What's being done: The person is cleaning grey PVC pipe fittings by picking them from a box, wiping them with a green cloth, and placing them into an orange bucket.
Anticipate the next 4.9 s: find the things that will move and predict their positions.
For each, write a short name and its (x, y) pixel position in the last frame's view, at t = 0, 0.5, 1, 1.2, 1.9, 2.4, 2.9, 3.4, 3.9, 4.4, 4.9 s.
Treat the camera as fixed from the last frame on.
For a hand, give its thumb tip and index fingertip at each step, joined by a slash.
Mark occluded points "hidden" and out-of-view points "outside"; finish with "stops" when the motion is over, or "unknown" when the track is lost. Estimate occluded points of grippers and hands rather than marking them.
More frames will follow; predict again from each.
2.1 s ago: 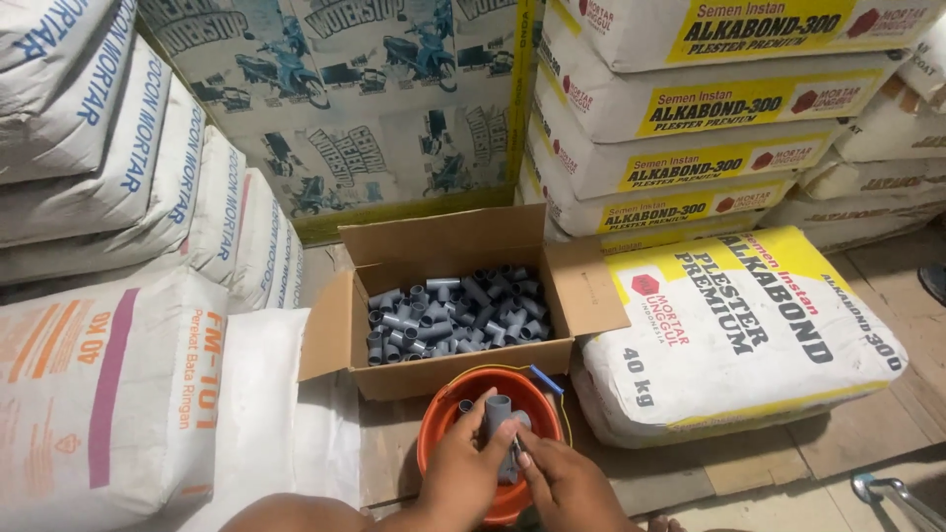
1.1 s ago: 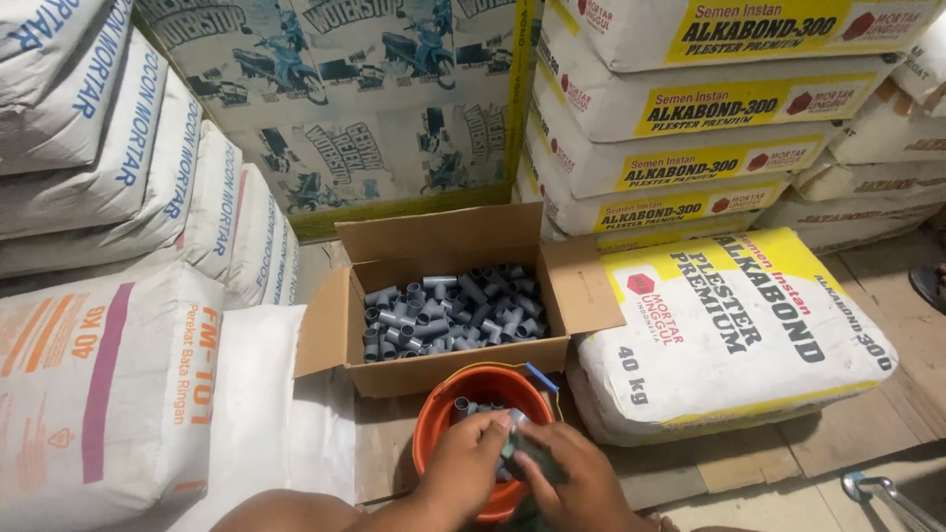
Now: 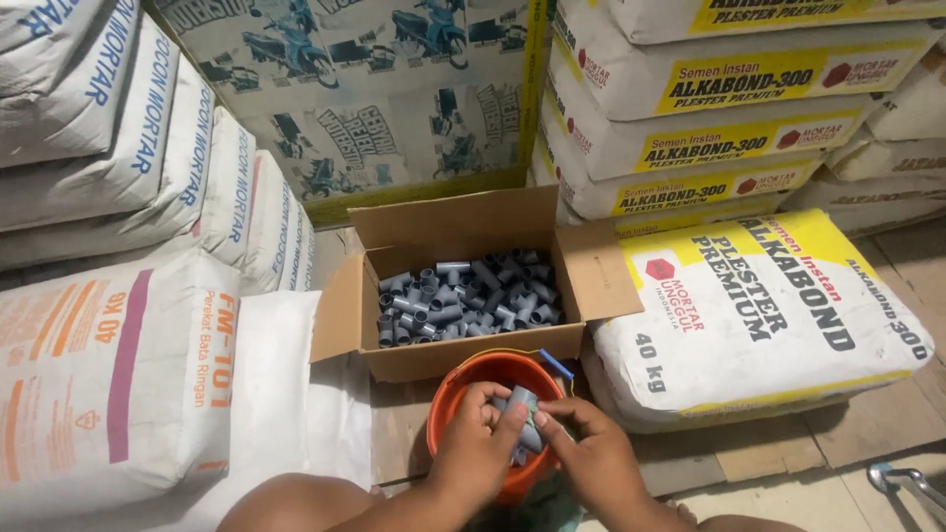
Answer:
grey PVC tee fitting: (522, 415) (519, 419) (526, 419) (529, 421) (539, 419) (541, 415) (520, 406) (518, 402) (521, 417) (524, 445) (520, 441)
green cloth: (544, 498) (546, 501) (549, 509) (546, 512) (552, 507) (551, 503) (534, 516) (535, 517) (531, 517) (530, 525) (526, 524)
left hand: (516, 413)/(510, 399) (520, 428)/(514, 400) (523, 425)/(524, 399) (533, 434)/(527, 399) (554, 463)/(531, 388) (532, 431)/(532, 388) (524, 425)/(515, 391) (535, 426)/(515, 397) (496, 393)/(509, 399) (504, 407)/(522, 413) (509, 412)/(527, 419)
right hand: (542, 426)/(538, 419) (544, 433)/(538, 434) (550, 433)/(531, 444) (551, 429)/(528, 443) (569, 425)/(540, 426) (561, 419)/(561, 413) (540, 452)/(533, 435) (540, 440)/(540, 433) (558, 429)/(550, 423) (555, 444)/(540, 421) (545, 454)/(520, 421)

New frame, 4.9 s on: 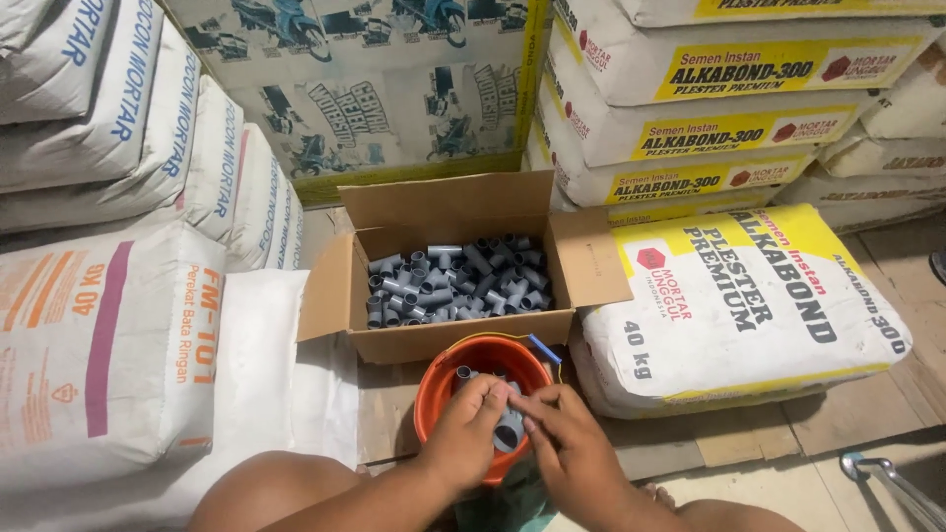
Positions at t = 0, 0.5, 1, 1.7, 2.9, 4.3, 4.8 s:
grey PVC tee fitting: (507, 420) (514, 422) (511, 421) (515, 405) (517, 415) (515, 372) (523, 380)
green cloth: (511, 499) (520, 498) (520, 501) (527, 470) hidden (533, 474) (531, 472)
left hand: (497, 391)/(515, 398) (502, 394)/(507, 380) (502, 391)/(503, 385) (503, 389)/(495, 378) (512, 403)/(505, 383) (504, 396)/(496, 367) (512, 401)/(507, 373)
right hand: (532, 432)/(507, 399) (539, 422)/(521, 403) (534, 434)/(520, 410) (543, 422)/(526, 394) (543, 438)/(529, 413) (546, 407)/(543, 387) (550, 400)/(538, 378)

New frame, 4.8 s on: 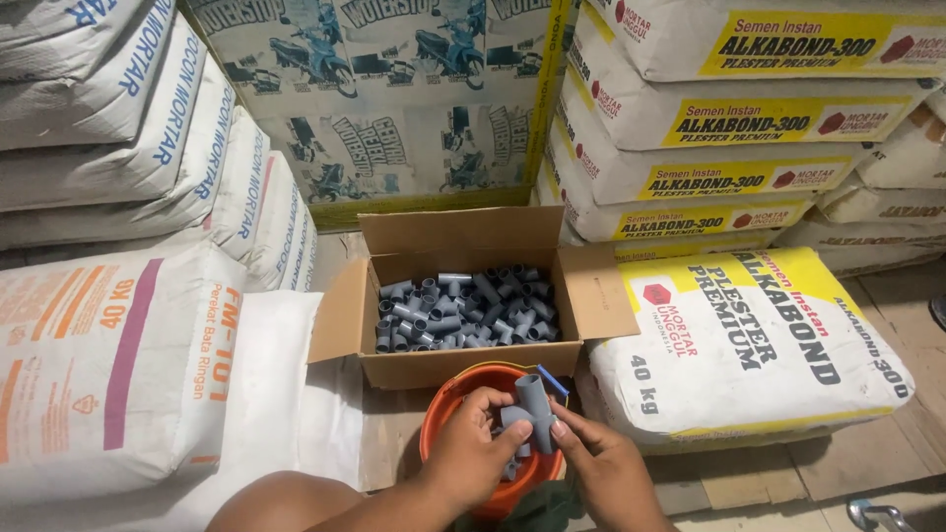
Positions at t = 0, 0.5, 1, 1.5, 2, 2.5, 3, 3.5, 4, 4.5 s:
grey PVC tee fitting: (532, 411) (535, 415) (535, 428) (526, 444) (529, 415) (521, 421) (521, 415) (523, 429) (520, 419) (528, 424)
green cloth: (538, 504) (534, 513) (532, 520) (527, 528) (530, 524) (525, 531) (526, 525) stops
left hand: (520, 431)/(515, 403) (526, 440)/(522, 412) (528, 445)/(525, 421) (519, 437)/(525, 416) (525, 435)/(514, 399) (525, 445)/(523, 405) (529, 432)/(523, 396) (509, 404)/(514, 403) (500, 400)/(528, 413) (502, 403)/(527, 445)
right hand: (559, 432)/(546, 409) (551, 444)/(552, 412) (560, 438)/(553, 405) (546, 448)/(540, 416) (546, 448)/(541, 422) (544, 434)/(543, 408) (546, 428)/(543, 404) (541, 449)/(532, 427) (544, 448)/(540, 427) (541, 455)/(540, 437)

